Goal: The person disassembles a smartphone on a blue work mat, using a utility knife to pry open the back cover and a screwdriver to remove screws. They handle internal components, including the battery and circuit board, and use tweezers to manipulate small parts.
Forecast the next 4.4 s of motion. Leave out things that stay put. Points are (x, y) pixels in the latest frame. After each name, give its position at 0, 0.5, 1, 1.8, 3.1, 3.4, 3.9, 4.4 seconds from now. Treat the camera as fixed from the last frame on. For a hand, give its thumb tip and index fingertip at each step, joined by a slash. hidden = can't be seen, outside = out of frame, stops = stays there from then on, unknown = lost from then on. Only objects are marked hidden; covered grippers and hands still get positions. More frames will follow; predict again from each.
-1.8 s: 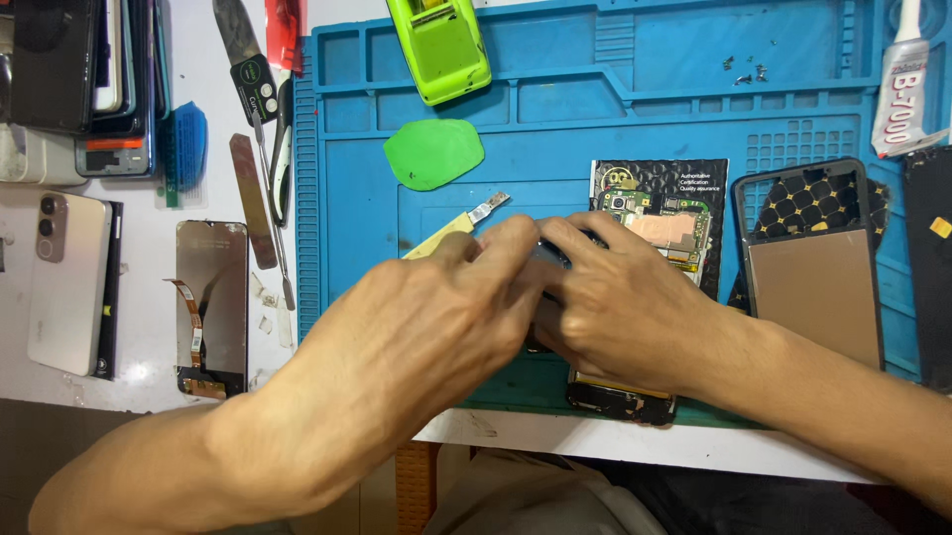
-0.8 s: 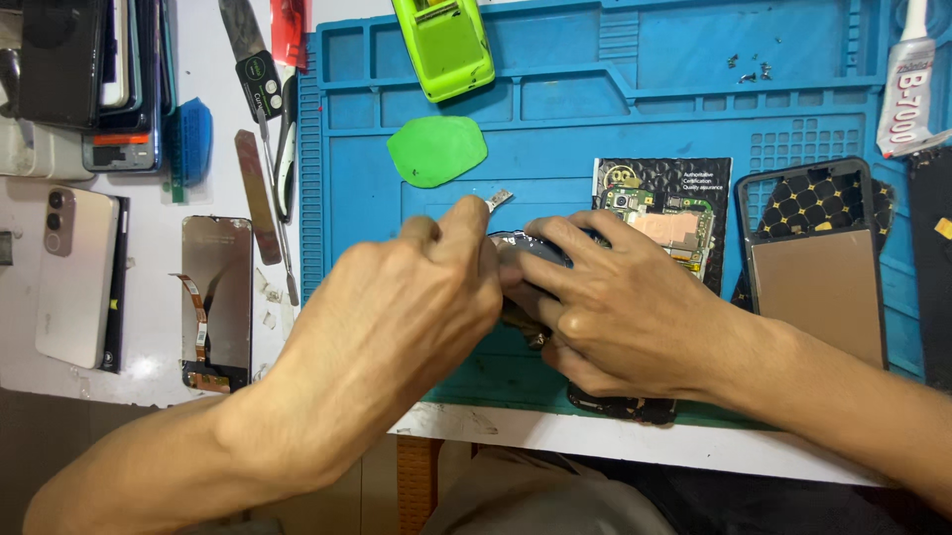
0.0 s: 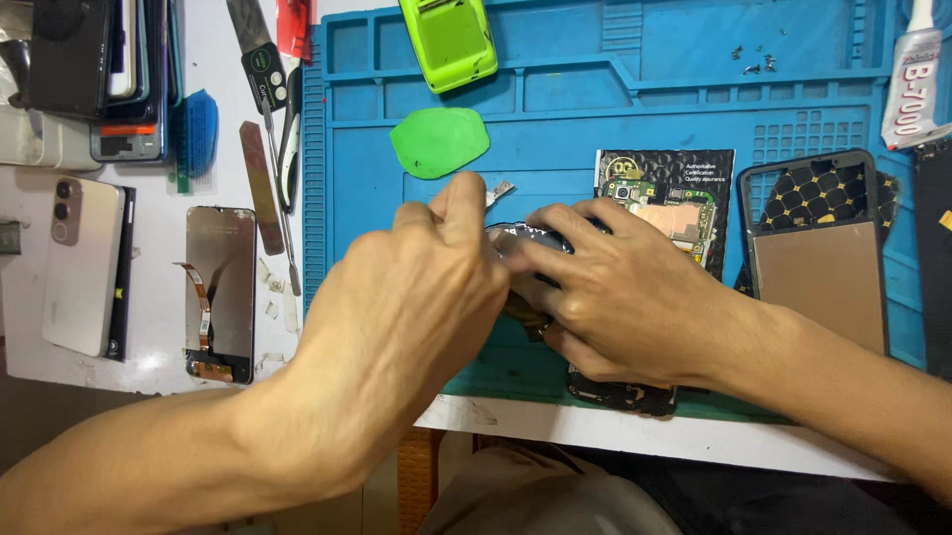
silver precision screwdriver: hidden hidden hidden hidden (470, 282) (446, 303) (448, 400) (464, 445)
motherboard cover plate with black graphite flap: (534, 247) (538, 249) (538, 252) (534, 257) (526, 265) (526, 270) (561, 344) (582, 383)
left hand: (470, 239)/(444, 266) (460, 259)/(469, 258) (444, 272)/(497, 254) (441, 250)/(433, 288) (469, 292)/(433, 313) (467, 314)/(412, 339) (464, 408)/(426, 381) (480, 454)/(440, 430)
right hand: (544, 325)/(526, 279) (543, 328)/(542, 289) (572, 294)/(556, 293) (557, 275)/(507, 254) (510, 276)/(531, 254) (511, 278)/(523, 264) (583, 396)/(551, 356) (609, 467)/(572, 402)

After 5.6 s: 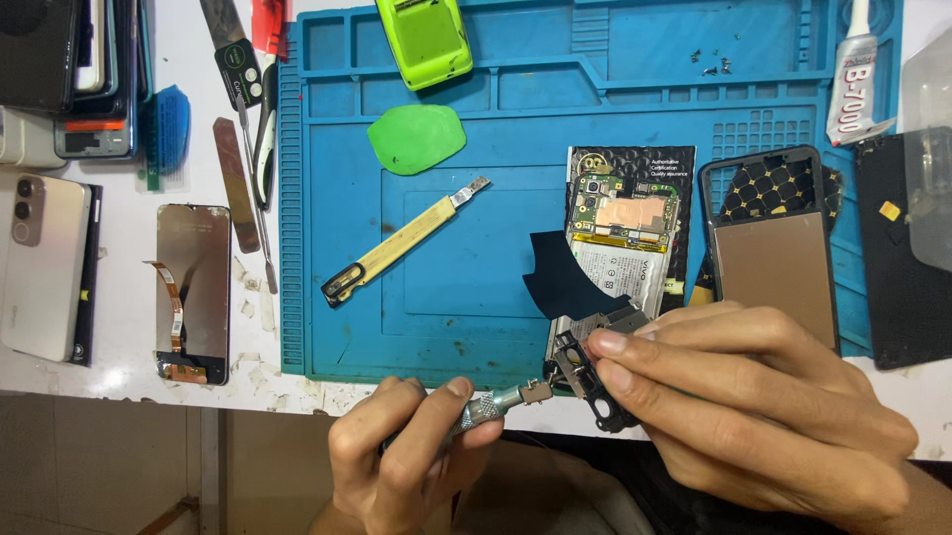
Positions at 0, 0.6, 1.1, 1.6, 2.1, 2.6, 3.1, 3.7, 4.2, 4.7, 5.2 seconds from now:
silver precision screwdriver: (479, 407) (480, 392) (489, 274) (499, 153) (506, 142) (511, 147) (538, 204) (557, 204) (548, 207) (554, 203) hidden
motherboard cover plate with black graphite flap: (597, 340) (598, 329) (649, 194) (638, 201) (634, 205) (633, 204) (634, 209) (639, 213) (642, 213) (639, 216) (656, 228)
left hand: (492, 420)/(456, 391) (492, 397)/(463, 374) (516, 203)/(539, 227) (542, 151)/(492, 155) (540, 140)/(491, 145) (545, 143)/(496, 150) (569, 205)/(516, 211) (575, 208)/(515, 213) (571, 210)/(515, 218) (572, 206)/(515, 215) (556, 198)/(646, 161)
right hand: (635, 431)/(598, 362) (613, 363)/(603, 343) (634, 180)/(643, 194) (613, 196)/(613, 155) (621, 219)/(613, 167) (615, 219)/(615, 177) (602, 202)/(604, 183) (602, 209)/(605, 178) (602, 214)/(610, 177) (601, 215)/(604, 174) (619, 214)/(635, 207)

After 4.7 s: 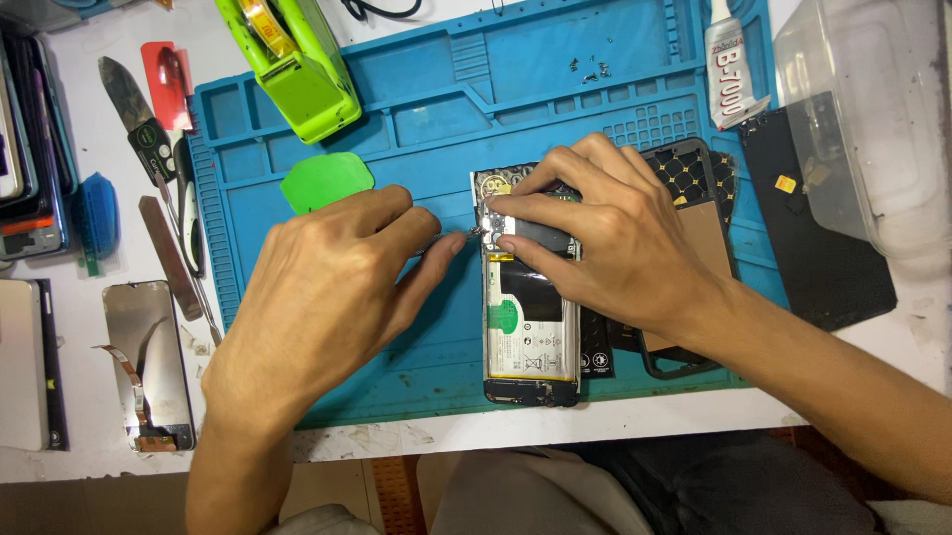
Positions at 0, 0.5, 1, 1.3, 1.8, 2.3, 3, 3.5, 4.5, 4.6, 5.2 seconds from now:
motherboard cover plate with black graphite flap: (535, 233) (557, 242) (560, 244) (561, 244) (546, 243) (551, 242) stops
left hand: (456, 242)/(403, 259) (443, 235)/(516, 189) (466, 230)/(504, 208) (470, 208)/(472, 250) (430, 215)/(435, 270) (454, 199)/(455, 252) (445, 226)/(502, 193) (460, 224)/(490, 206) (469, 201)/(470, 242) (469, 227)/(515, 197) (460, 206)/(470, 229)
right hand: (501, 238)/(493, 200) (521, 233)/(532, 225) (524, 240)/(545, 233) (538, 238)/(541, 233) (507, 243)/(508, 218) (514, 240)/(523, 221) (522, 242)/(531, 221) (523, 261)/(525, 218) (512, 239)/(544, 235) (522, 236)/(553, 234) (507, 242)/(535, 225)

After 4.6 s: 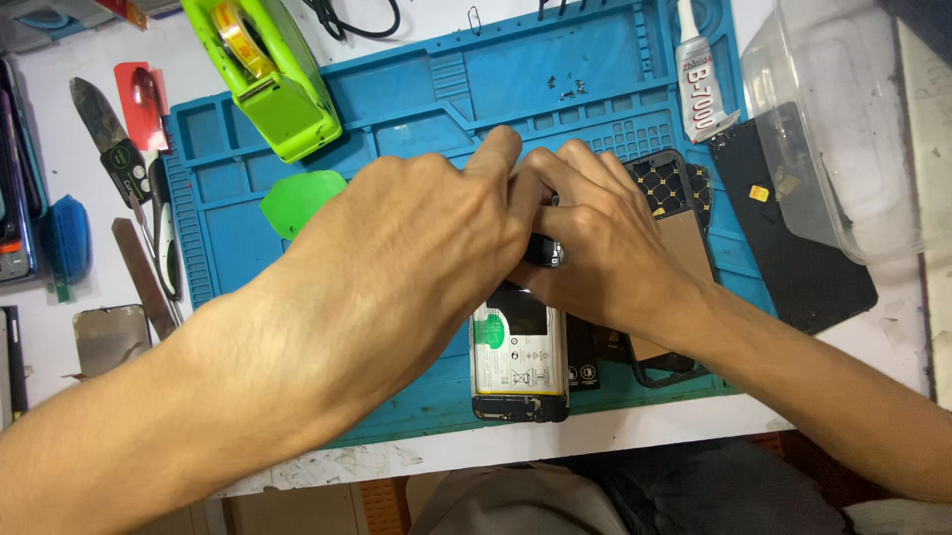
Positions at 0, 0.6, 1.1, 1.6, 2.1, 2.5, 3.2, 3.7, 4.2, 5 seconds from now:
silver precision screwdriver: hidden hidden hidden hidden hidden (428, 243) (391, 274) stops
motherboard cover plate with black graphite flap: (541, 250) (535, 252) (532, 251) (530, 250) (514, 241) (511, 237) (507, 253) (497, 294) (498, 302) (487, 314)
left hand: (449, 237)/(494, 206) (440, 216)/(450, 239) (428, 243)/(477, 204) (412, 254)/(500, 196) (439, 247)/(374, 262) (431, 246)/(374, 260) (459, 302)/(450, 279) (457, 315)/(457, 308) (461, 346)/(452, 331) (471, 367)/(467, 343)
right hand: (503, 245)/(534, 242) (489, 251)/(516, 234) (492, 251)/(519, 243) (485, 256)/(513, 241) (488, 260)/(468, 208) (481, 263)/(478, 205) (486, 260)/(490, 242) (479, 300)/(477, 289) (514, 310)/(495, 320) (515, 335)/(491, 333)

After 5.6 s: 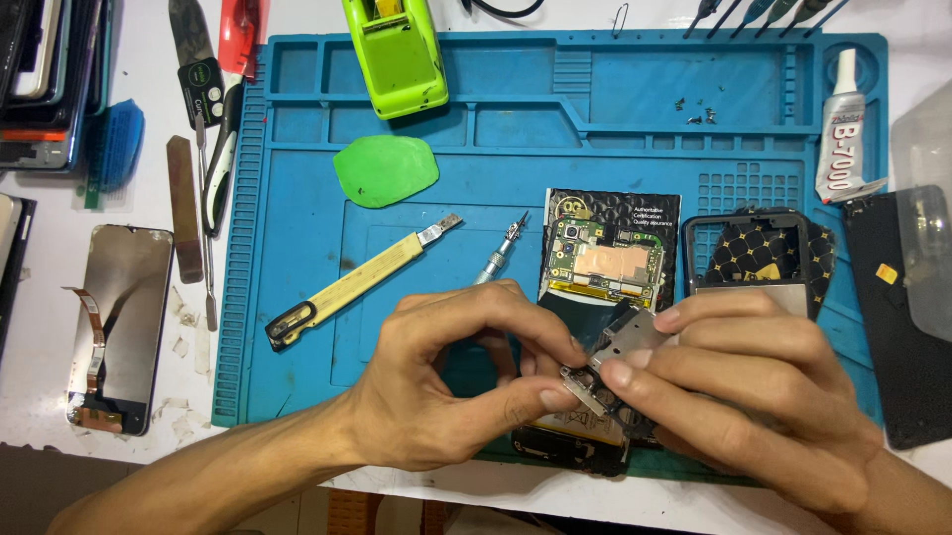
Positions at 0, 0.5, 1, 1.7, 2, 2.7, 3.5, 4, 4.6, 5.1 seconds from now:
motherboard cover plate with black graphite flap: (620, 352) (629, 353) (613, 362) (615, 365) (622, 370) (620, 371) (617, 370) (616, 368) (625, 368) (636, 366)
left hand: (573, 395)/(572, 356) (575, 403)/(579, 355) (578, 424)/(577, 370) (577, 420)/(577, 364) (576, 421)/(579, 368) (579, 423)/(583, 371) (576, 420)/(582, 372) (579, 422)/(582, 375) (577, 412)/(579, 376) (572, 407)/(582, 372)
right hand: (642, 416)/(616, 359) (628, 418)/(608, 382) (634, 418)/(610, 381) (620, 416)/(605, 389) (611, 393)/(607, 397) (614, 406)/(610, 406) (623, 433)/(610, 411) (616, 419)/(609, 399) (619, 401)/(607, 408) (612, 403)/(608, 420)

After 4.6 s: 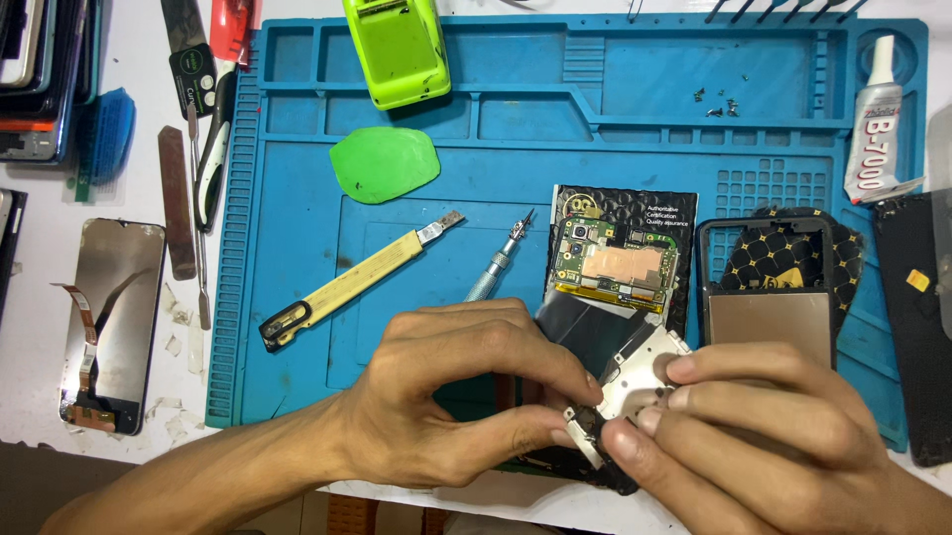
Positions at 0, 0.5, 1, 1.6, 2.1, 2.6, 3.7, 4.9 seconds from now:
motherboard cover plate with black graphite flap: (638, 383) (650, 381) (663, 384) (629, 323) (636, 349) (647, 363) (666, 361) (720, 278)
black phone back frame with brown panel: (768, 340) (768, 340) (768, 340) (768, 340) (772, 387) stops
left hand: (586, 433)/(588, 393) (580, 428)/(592, 389) (586, 427)/(597, 427) (542, 324)/(541, 318) (546, 334)/(554, 318) (550, 364)/(561, 333) (555, 370)/(559, 349) (184, 208)/(163, 217)
right hand: (630, 415)/(617, 424) (622, 416)/(618, 435) (635, 406)/(622, 439) (602, 378)/(582, 384) (577, 369)/(573, 324) (582, 372)/(581, 329) (598, 376)/(589, 362) (639, 285)/(640, 272)

